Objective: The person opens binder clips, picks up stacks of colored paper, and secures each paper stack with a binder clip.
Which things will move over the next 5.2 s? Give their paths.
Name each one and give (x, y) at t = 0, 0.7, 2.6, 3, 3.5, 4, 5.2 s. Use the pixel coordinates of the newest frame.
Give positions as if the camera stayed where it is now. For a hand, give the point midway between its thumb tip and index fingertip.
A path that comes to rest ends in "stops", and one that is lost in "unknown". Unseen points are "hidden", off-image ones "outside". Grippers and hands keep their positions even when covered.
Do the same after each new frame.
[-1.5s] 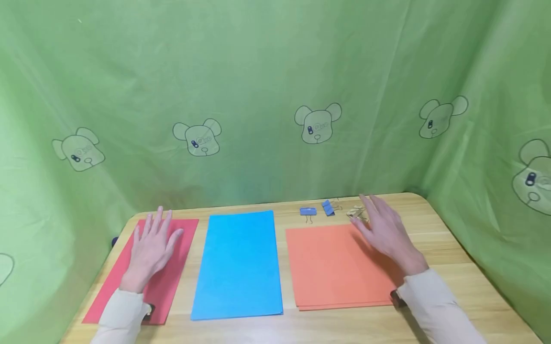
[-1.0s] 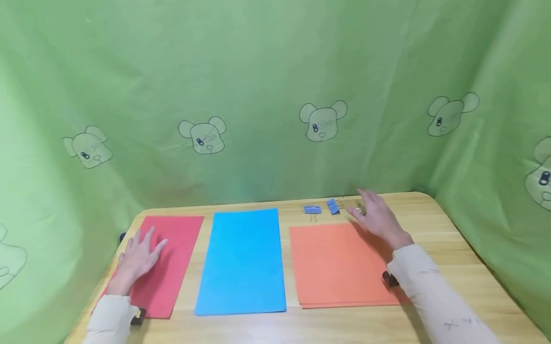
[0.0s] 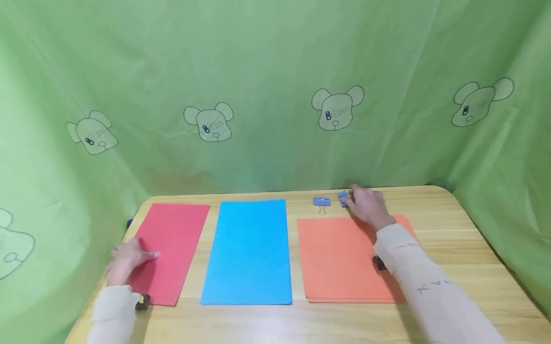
red paper stack: (165, 252) (163, 251) hidden (156, 248) (147, 228) (159, 205) (229, 218)
blue binder clip: (343, 199) (341, 199) (344, 186) (339, 189) (345, 190) (358, 193) (367, 207)
right hand: (358, 193) (356, 197) (358, 181) (358, 182) (366, 179) (375, 180) (385, 194)

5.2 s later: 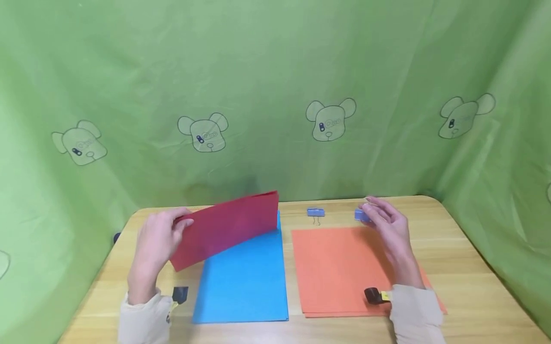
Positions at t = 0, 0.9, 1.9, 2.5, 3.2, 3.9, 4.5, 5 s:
blue binder clip: (362, 216) (364, 220) (363, 224) (358, 225) (357, 223) (353, 229) (353, 221) (358, 218)
left hand: (207, 219) (189, 215) (198, 226) (206, 227) stops
right hand: (378, 202) (379, 206) (378, 209) (372, 210) (372, 209) (366, 217) (367, 214) (372, 207)

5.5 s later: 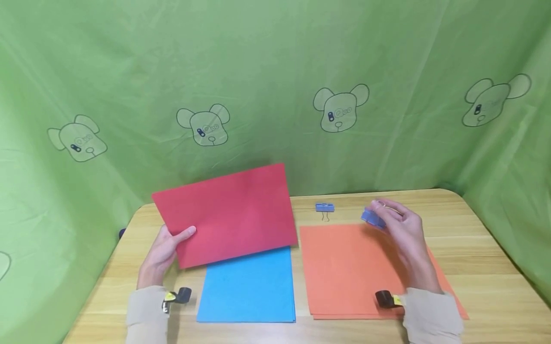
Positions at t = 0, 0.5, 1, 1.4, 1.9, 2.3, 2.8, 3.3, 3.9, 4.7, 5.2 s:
red paper stack: (229, 216) (232, 216) (236, 217) (238, 217) (248, 217) (256, 219) (261, 215) (264, 213) (269, 215) (273, 217) (276, 220)
blue binder clip: (372, 218) (370, 221) (369, 218) (372, 219) (373, 209) (370, 206) (363, 203) (358, 201) (347, 204) (341, 207) (336, 209)
left hand: (210, 221) (212, 221) (215, 222) (218, 222) (226, 222) (233, 223) (237, 221) (240, 219) (245, 220) (248, 221) (252, 223)
right hand: (387, 202) (384, 207) (383, 210) (387, 208) (392, 201) (393, 198) (392, 197) (387, 197) (376, 199) (369, 200) (366, 202)

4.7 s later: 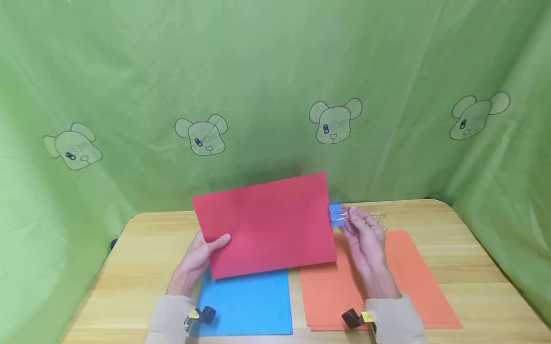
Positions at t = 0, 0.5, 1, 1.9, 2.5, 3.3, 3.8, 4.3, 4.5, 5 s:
red paper stack: (269, 226) (272, 228) (273, 227) (275, 239) (272, 267) (271, 281) (273, 283) (263, 276) (253, 268) (230, 249)
blue binder clip: (337, 215) (332, 217) (332, 216) (330, 217) (320, 226) (308, 235) (307, 239) (291, 224) (277, 211) (241, 187)
left hand: (244, 230) (248, 232) (249, 232) (242, 235) (242, 251) (265, 261) (266, 259) (255, 247) (244, 239) (214, 226)
right hand: (364, 208) (360, 210) (359, 209) (355, 208) (340, 214) (326, 220) (326, 221) (360, 210) (377, 208) (388, 213)

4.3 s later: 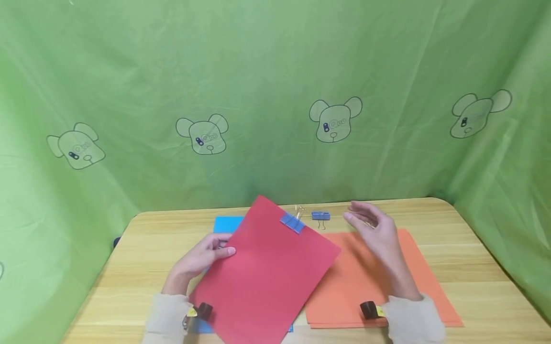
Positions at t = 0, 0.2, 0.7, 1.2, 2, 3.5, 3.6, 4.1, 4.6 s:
red paper stack: (263, 274) (254, 266) (230, 247) (201, 236) (171, 245) (161, 269) stops
blue binder clip: (292, 223) (278, 210) (241, 186) (206, 179) (174, 189) (168, 218) (169, 218) stops
left hand: (255, 246) (245, 237) (215, 225) (182, 221) (154, 234) (143, 256) (144, 255) (147, 250) (155, 244)
right hand: (361, 208) (378, 207) (388, 211) (385, 216) (392, 217) (399, 212) stops

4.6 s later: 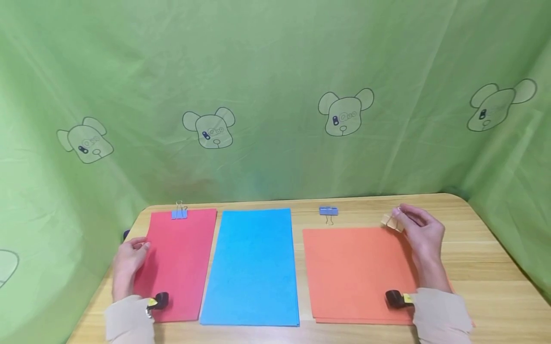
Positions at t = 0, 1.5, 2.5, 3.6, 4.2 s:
gold binder clip: (392, 223) (384, 223) (382, 224) stops
left hand: (164, 238) (249, 241) (250, 238) (244, 234) (244, 239)
right hand: (409, 207) (401, 209) (398, 211) stops

